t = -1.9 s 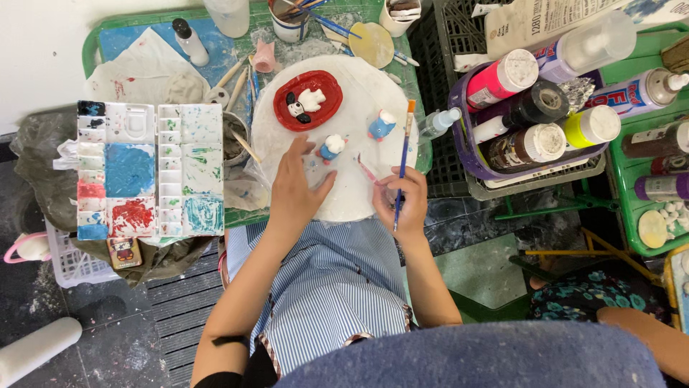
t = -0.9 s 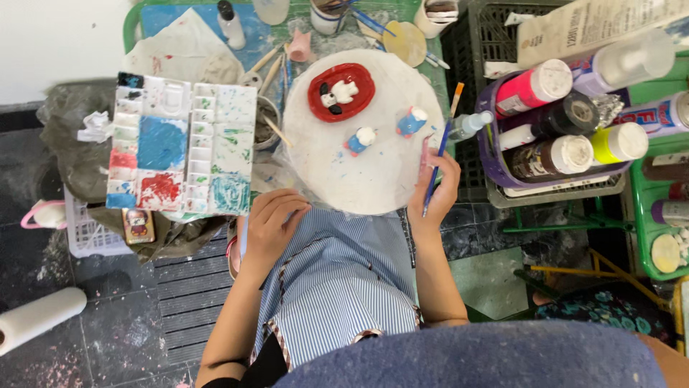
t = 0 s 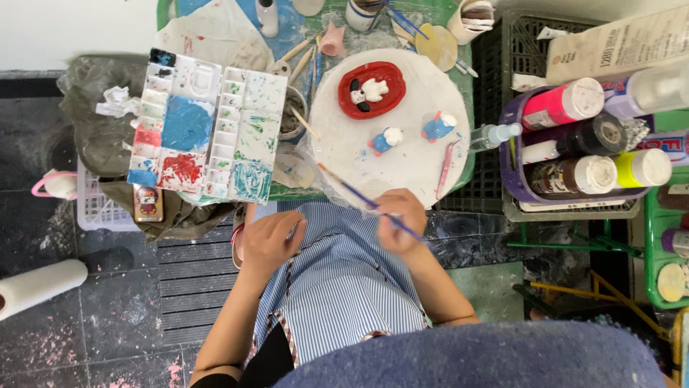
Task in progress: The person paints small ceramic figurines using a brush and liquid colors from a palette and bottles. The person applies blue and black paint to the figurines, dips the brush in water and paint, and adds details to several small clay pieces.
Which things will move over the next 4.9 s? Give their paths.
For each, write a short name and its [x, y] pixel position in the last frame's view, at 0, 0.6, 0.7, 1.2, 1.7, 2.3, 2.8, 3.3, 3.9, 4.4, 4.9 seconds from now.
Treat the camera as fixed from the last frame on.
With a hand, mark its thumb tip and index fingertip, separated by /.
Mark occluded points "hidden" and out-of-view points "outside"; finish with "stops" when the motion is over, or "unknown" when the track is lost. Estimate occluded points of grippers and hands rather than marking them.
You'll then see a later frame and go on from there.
blue-handled flat paintbrush: [371, 204] [317, 208] [328, 208] [357, 216] [358, 225] [326, 219] [336, 223] [386, 225] [386, 200] [371, 189] [378, 191]
small translucent bottle with black label: [267, 17] [267, 17] [267, 17] [267, 17] [267, 17] [267, 17] [267, 17] [267, 17] [267, 17] [267, 17] [271, 58]
small black bottle cap: [265, 2] [265, 2] [265, 2] [265, 2] [265, 2] [265, 2] [265, 2] [265, 2] [265, 2] [265, 2] [255, 50]
left hand: [302, 217]/[296, 213] [295, 200]/[275, 180] [294, 197]/[278, 182] [285, 195]/[279, 191] [294, 198]/[289, 187] [283, 200]/[284, 190] [296, 195]/[285, 186] [292, 200]/[287, 186] [312, 214]/[317, 210] [276, 158]/[275, 152] [266, 20]/outside
right hand: [380, 210]/[381, 206] [324, 213]/[316, 202] [335, 212]/[328, 202] [368, 217]/[364, 215] [365, 224]/[363, 223] [329, 222]/[329, 218] [339, 225]/[337, 216] [397, 222]/[389, 222] [398, 218]/[396, 211] [366, 241]/[372, 199] [416, 201]/[413, 184]

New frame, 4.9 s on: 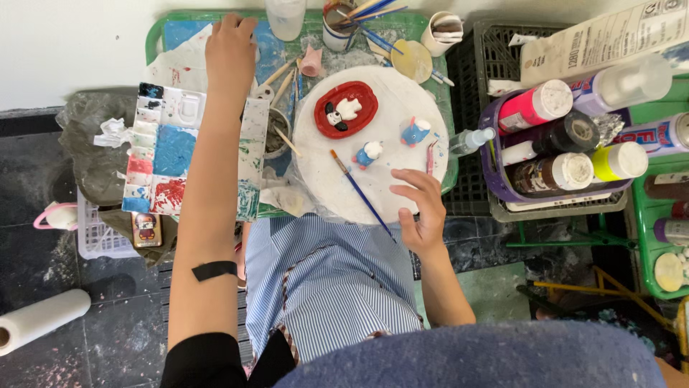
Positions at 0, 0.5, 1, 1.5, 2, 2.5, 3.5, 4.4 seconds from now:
small translucent bottle with black label: [250, 83] [256, 133] [223, 161] [223, 138] [222, 139] [225, 141] [228, 143] [236, 135]
small black bottle cap: [232, 75] [219, 141] [192, 168] [192, 149] [191, 155] [189, 160] [165, 160] [162, 161]
left hand: [249, 42]/[253, 21] [241, 145]/[236, 120] [207, 151]/[190, 162] [212, 153]/[196, 132] [209, 139]/[211, 144] [207, 140]/[200, 143] [185, 147]/[176, 152] [177, 160]/[162, 148]
right hand: [399, 204]/[395, 188] [313, 173]/[311, 121] [230, 173]/[208, 145] [240, 150]/[216, 122] [244, 143]/[216, 123] [241, 153]/[218, 129] [243, 156]/[217, 133] [253, 144]/[224, 132]

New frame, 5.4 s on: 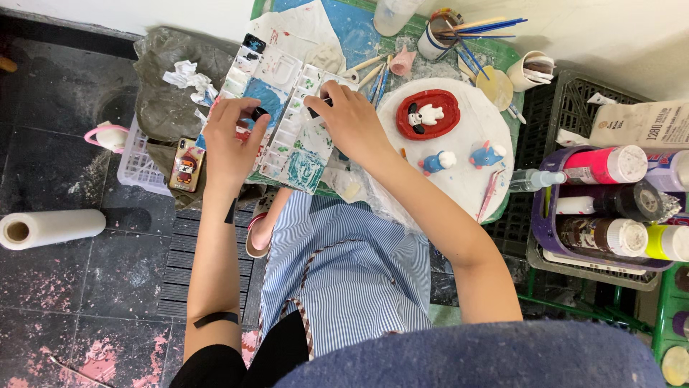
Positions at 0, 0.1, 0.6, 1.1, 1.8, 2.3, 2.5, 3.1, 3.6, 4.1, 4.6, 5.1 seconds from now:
small translucent bottle with black label: [319, 109] [318, 109] [318, 109] [319, 107] [319, 107] [321, 105] [321, 105] [321, 106] [322, 107] [319, 110] [317, 114] [330, 121]
small black bottle cap: [259, 113] [260, 113] [258, 114] [257, 114] [253, 111] [252, 111] [252, 111] [251, 113] [238, 109] [248, 108] [275, 114] [305, 117]
left hand: [266, 117]/[257, 104] [267, 117]/[258, 104] [266, 119]/[256, 102] [267, 119]/[254, 103] [259, 114]/[250, 104] [259, 115]/[250, 99] [259, 116]/[251, 100] [259, 117]/[250, 100] [245, 114]/[236, 98] [253, 116]/[243, 97] [278, 125]/[273, 104] [303, 127]/[298, 105]
right hand: [328, 121]/[310, 102] [327, 122]/[309, 102] [326, 123]/[307, 100] [325, 121]/[308, 100] [325, 122]/[308, 99] [326, 122]/[309, 99] [325, 121]/[309, 98] [326, 121]/[310, 98] [325, 121]/[310, 98] [319, 126]/[309, 97] [313, 135]/[303, 99] [325, 143]/[313, 104]

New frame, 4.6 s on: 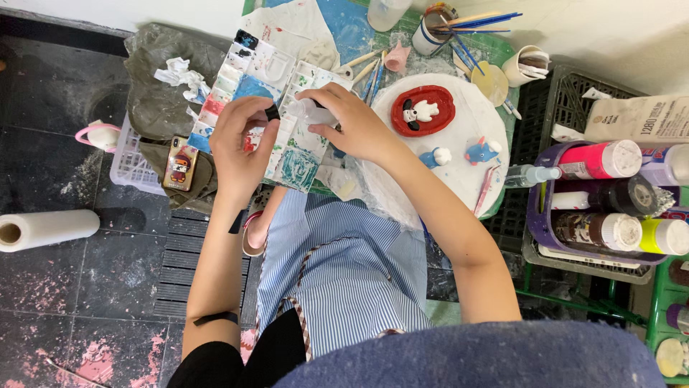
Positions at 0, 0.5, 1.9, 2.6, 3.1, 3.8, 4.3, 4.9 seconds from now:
blue-handled flat paintbrush: [401, 151] [401, 151] [401, 151] [401, 151] [401, 151] [401, 151] [423, 205] [478, 228]
small translucent bottle with black label: [313, 112] [325, 119] [388, 176] [395, 186] [393, 153] [341, 33] [354, 36] [354, 36]
small black bottle cap: [271, 112] [300, 115] [392, 144] [389, 161] [392, 123] [341, 12] [366, 16] [366, 16]
left hand: [274, 123]/[269, 102] [300, 125]/[295, 103] [391, 159]/[399, 140] [385, 177]/[396, 162] [383, 122]/[391, 120] [340, 20]/[341, 6] [362, 108]/[364, 82] [401, 193]/[401, 167]
right hand: [309, 133]/[299, 96] [322, 141]/[310, 102] [400, 165]/[382, 147] [411, 169]/[385, 193] [417, 150]/[392, 150] [433, 246]/[426, 227] [424, 254]/[426, 248] [515, 255]/[502, 246]

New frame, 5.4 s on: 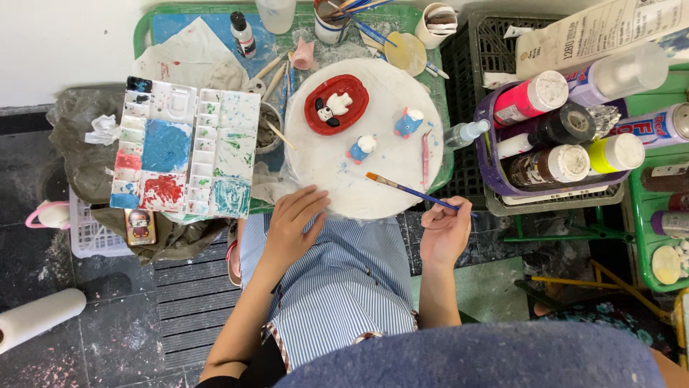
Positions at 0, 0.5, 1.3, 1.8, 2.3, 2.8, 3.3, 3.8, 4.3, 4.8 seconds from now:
blue-handled flat paintbrush: [421, 195] [349, 222] [318, 221] [289, 214] [297, 201] [294, 194] [303, 196] [288, 214] [317, 188] [331, 188]
round white turntable: [364, 138] [349, 143] stops
left hand: [323, 214]/[325, 199] [291, 220]/[273, 210] [290, 207]/[284, 195] [286, 205]/[265, 194] [286, 203]/[265, 192] [288, 205]/[264, 194] [286, 202]/[264, 192] stops
right hand: [471, 208]/[451, 203] [384, 232]/[377, 231] [348, 232]/[343, 227] [315, 227]/[310, 219] [322, 206]/[323, 202] [307, 194]/[316, 195] [319, 198]/[327, 196] [307, 228]/[308, 218] [338, 181]/[332, 185] [373, 178]/[362, 184]

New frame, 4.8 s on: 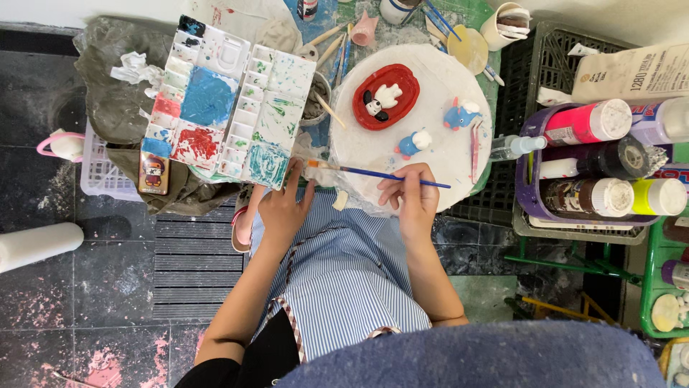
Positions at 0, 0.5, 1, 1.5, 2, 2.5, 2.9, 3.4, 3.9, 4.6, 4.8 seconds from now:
blue-handled flat paintbrush: [379, 175] [349, 177] [313, 143] [288, 133] [286, 146] [346, 145] [453, 194] [461, 202] [459, 193] [459, 211] [466, 198]
blue and white ceramic figurine: [415, 143] [415, 143] [415, 143] [415, 143] [415, 143] [415, 143] [415, 143] [463, 148] [477, 157] [481, 159] [483, 169]
left hand: [312, 181]/[297, 163] [310, 183]/[298, 166] [318, 184]/[317, 170] [319, 191]/[315, 180] [324, 189]/[316, 161] [323, 192]/[318, 173] [342, 183]/[331, 167] [395, 151]/[388, 118] [404, 158]/[404, 132] [410, 166]/[409, 139] [406, 170]/[413, 145]
right hand: [413, 173]/[400, 176] [355, 181]/[356, 177] [322, 149]/[326, 143] [297, 138]/[298, 129] [293, 155]/[288, 144] [361, 155]/[364, 147] [474, 201]/[470, 198] [466, 206]/[467, 202] [466, 198]/[466, 192] [458, 213]/[466, 210] [472, 201]/[471, 197]

